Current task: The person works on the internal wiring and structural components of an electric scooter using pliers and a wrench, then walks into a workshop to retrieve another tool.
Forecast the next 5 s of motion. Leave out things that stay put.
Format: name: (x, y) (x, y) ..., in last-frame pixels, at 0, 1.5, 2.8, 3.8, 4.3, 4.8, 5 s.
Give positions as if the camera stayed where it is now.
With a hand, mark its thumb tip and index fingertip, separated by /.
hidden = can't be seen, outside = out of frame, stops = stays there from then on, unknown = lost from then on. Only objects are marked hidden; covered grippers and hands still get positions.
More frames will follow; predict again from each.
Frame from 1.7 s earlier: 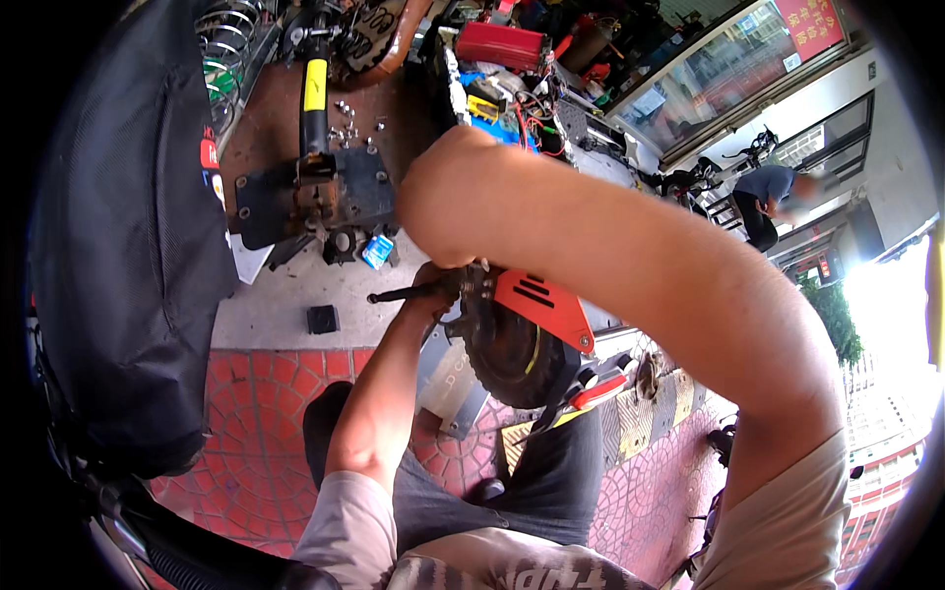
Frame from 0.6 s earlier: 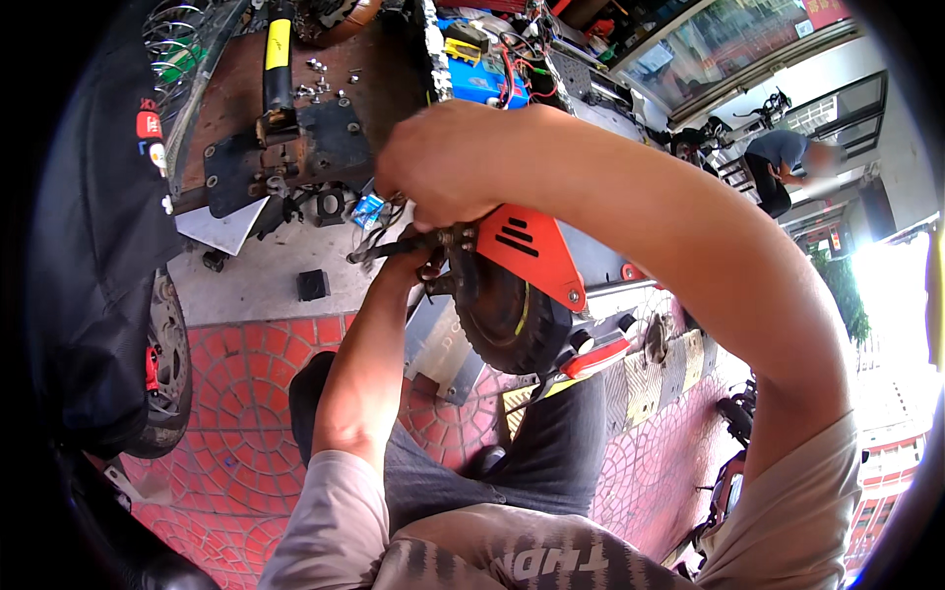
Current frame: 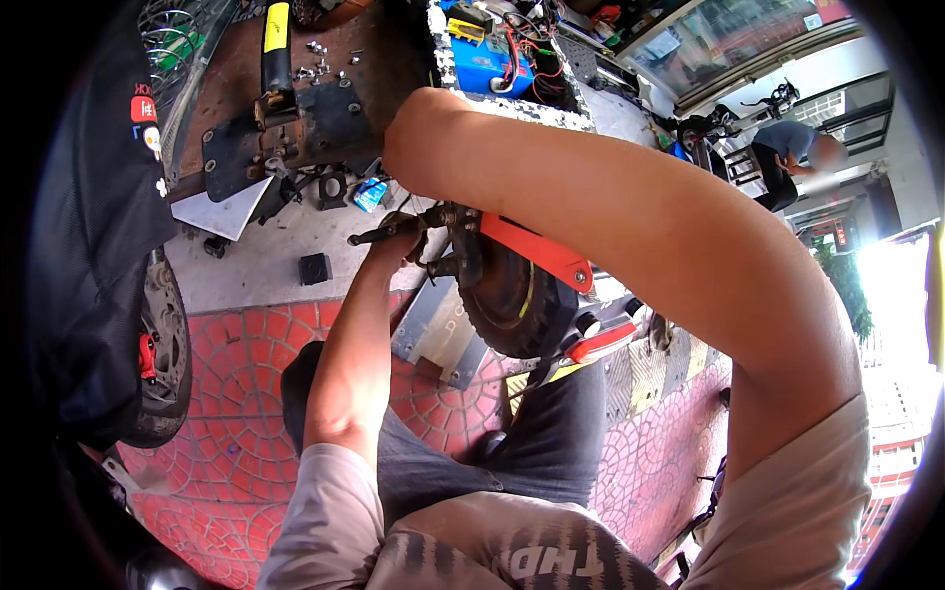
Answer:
thin black motor cable: (418, 254) (403, 262) (397, 285) (359, 253) (375, 252) (379, 240) (379, 237)
left hand: (428, 218)/(425, 235) (408, 190)/(412, 200) (377, 261)/(370, 263) (362, 280)/(373, 285) (405, 275)/(416, 266) (388, 257)/(395, 252) (390, 251)/(395, 253)
right hand: (439, 170)/(431, 161) (413, 174)/(415, 153) (414, 148)/(413, 135) (570, 198)/(584, 172) (570, 197)/(589, 181) stops

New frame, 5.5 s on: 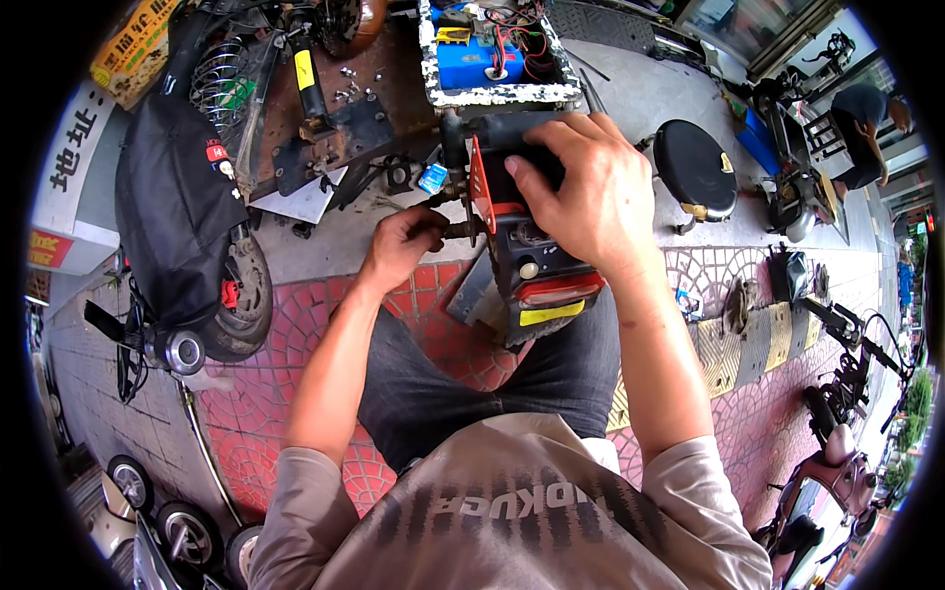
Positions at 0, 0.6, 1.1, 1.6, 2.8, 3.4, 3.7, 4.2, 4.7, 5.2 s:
red-handled pliers: hidden hidden hidden hidden hidden hidden hidden hidden (617, 170) (585, 178)
thin black motor cable: (424, 205) (423, 199) hidden hidden (398, 213) stops
left hand: (435, 228)/(442, 229) (441, 219)/(442, 221) (449, 226)/(462, 235) (447, 224)/(459, 228) (445, 231)/(450, 232) (449, 238)/(454, 235) (479, 293)/(480, 295) (431, 230)/(430, 220) (610, 185)/(591, 124) (612, 198)/(578, 129)
right hand: (524, 163)/(548, 149) (524, 163)/(547, 148) (526, 161)/(546, 143) (522, 162)/(544, 148) (527, 164)/(550, 155) (527, 160)/(547, 147) (532, 168)/(547, 151) (529, 161)/(547, 143) (630, 198)/(620, 196) (584, 176)/(583, 188)

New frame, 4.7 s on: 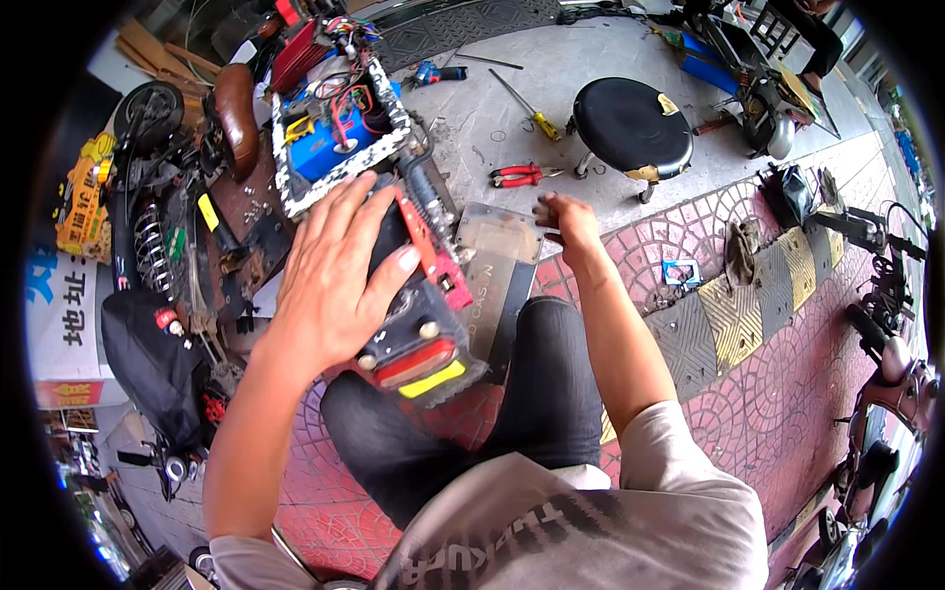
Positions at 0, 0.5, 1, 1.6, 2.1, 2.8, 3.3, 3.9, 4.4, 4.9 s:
red-handled pliers: (523, 176) (531, 180) (544, 198) (608, 298) (352, 441) (394, 360) (399, 364) (400, 373) (385, 371) (399, 370)
left hand: (408, 251)/(381, 191) (423, 261)/(385, 194) (407, 244)/(393, 220) (288, 234)/(304, 219) (364, 328)/(371, 298) (371, 325)/(372, 293) (375, 325)/(376, 296) (379, 325)/(374, 294) (384, 324)/(374, 296) (387, 329)/(374, 298)
right hand: (547, 199)/(538, 200) (529, 178)/(535, 190) (535, 168)/(542, 160) (590, 353)/(604, 235) (361, 481)/(364, 422) (379, 374)/(396, 373) (387, 384)/(400, 381) (392, 387)/(402, 384) (369, 375)/(380, 376) (391, 386)/(395, 380)

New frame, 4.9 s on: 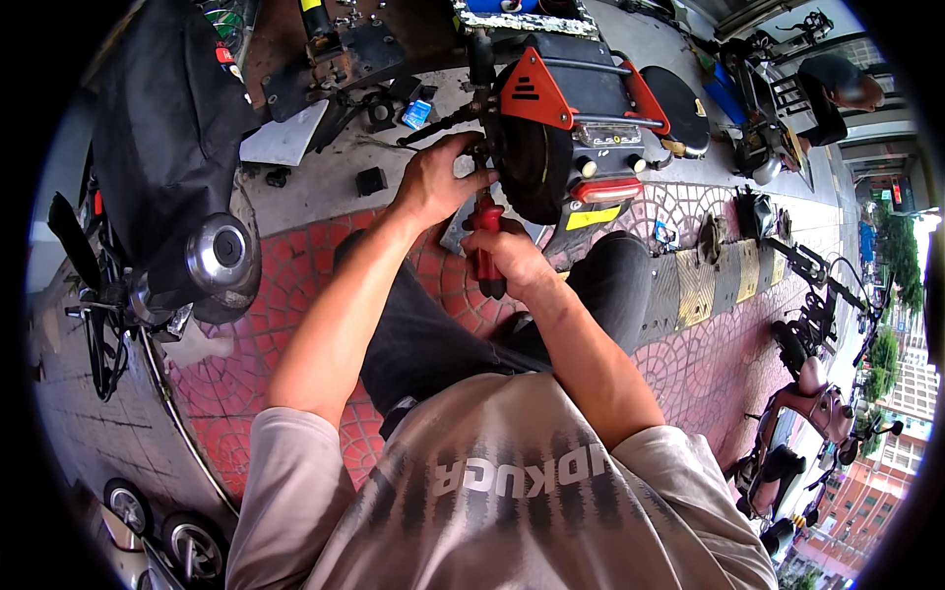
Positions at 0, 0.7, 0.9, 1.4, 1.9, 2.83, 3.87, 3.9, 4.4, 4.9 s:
left hand: (492, 174)/(481, 141) (492, 181)/(479, 137) (495, 178)/(479, 137) (490, 170)/(478, 139) (485, 174)/(479, 139) (473, 142)/(478, 152) (472, 149)/(484, 144) (471, 150)/(483, 143) stops
right hand: (467, 239)/(465, 236) (474, 252)/(477, 226) (472, 242)/(481, 219) (457, 237)/(469, 224) (458, 252)/(461, 235) (453, 247)/(460, 238) (472, 247)/(491, 218) (473, 245)/(492, 216) (466, 250)/(470, 237) (462, 242)/(472, 239)

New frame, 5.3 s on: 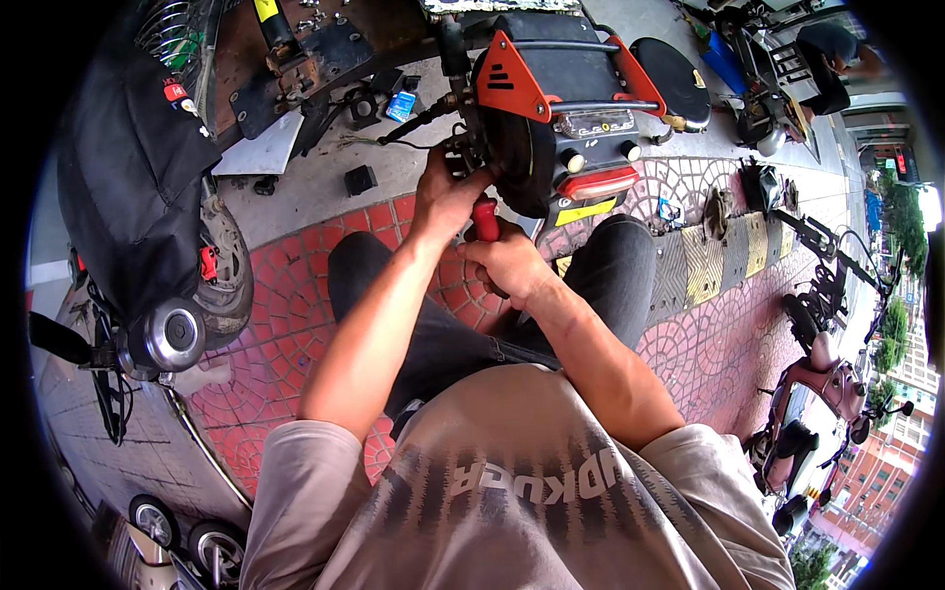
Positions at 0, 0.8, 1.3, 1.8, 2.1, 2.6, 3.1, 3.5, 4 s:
red-handled pliers: (484, 217) (470, 221) (474, 210) (474, 212) (476, 217) (473, 220) (446, 222) (552, 193) (649, 8)
left hand: (487, 163)/(472, 141) (443, 151)/(456, 152) (440, 150)/(452, 151) (457, 153)/(463, 157) (471, 169)/(473, 186) (441, 151)/(459, 142) (430, 125)/(449, 152) (446, 129)/(445, 153) (453, 131)/(447, 153)
right hand: (457, 246)/(468, 243) (454, 257)/(453, 252) (455, 246)/(464, 240) (452, 243)/(464, 230) (453, 244)/(456, 239) (458, 259)/(460, 251) (430, 254)/(433, 253) (550, 301)/(508, 228) (600, 37)/(596, 16)

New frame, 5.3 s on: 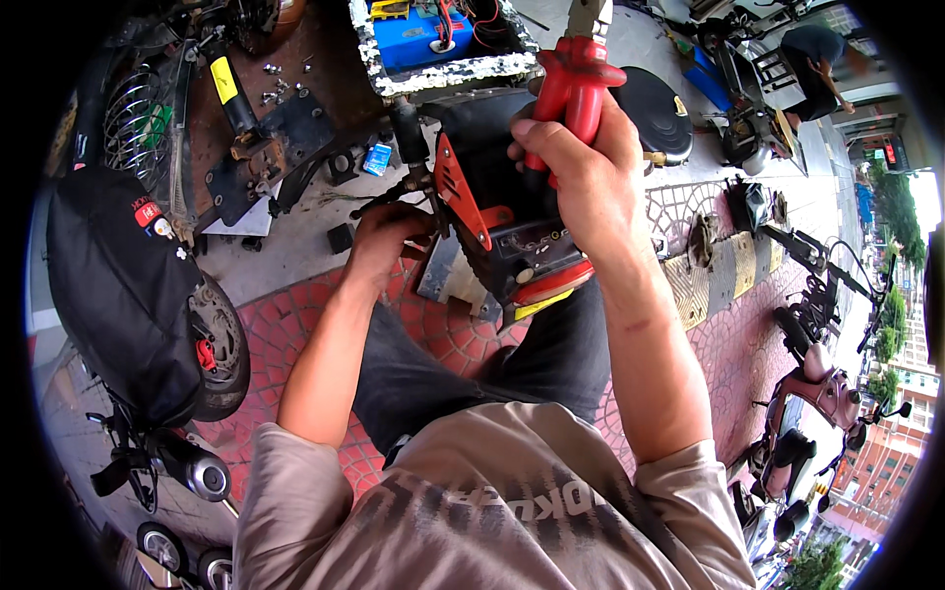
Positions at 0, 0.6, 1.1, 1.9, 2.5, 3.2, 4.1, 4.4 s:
red-handled pliers: (573, 81) (576, 83) (576, 83) (554, 83) (581, 162) (443, 285) stops
left hand: (420, 219)/(430, 220) (410, 221)/(412, 217) (393, 220)/(404, 204) (416, 204)/(427, 203) (391, 225)/(405, 224) (436, 251)/(427, 224) (435, 256)/(409, 234) (418, 241)/(425, 236)
right hand: (528, 124)/(543, 112) (532, 121)/(542, 106) (533, 120)/(543, 108) (518, 122)/(529, 105) (493, 240)/(488, 210) (428, 325)/(437, 298) (440, 322)/(442, 290) (433, 319)/(432, 299)

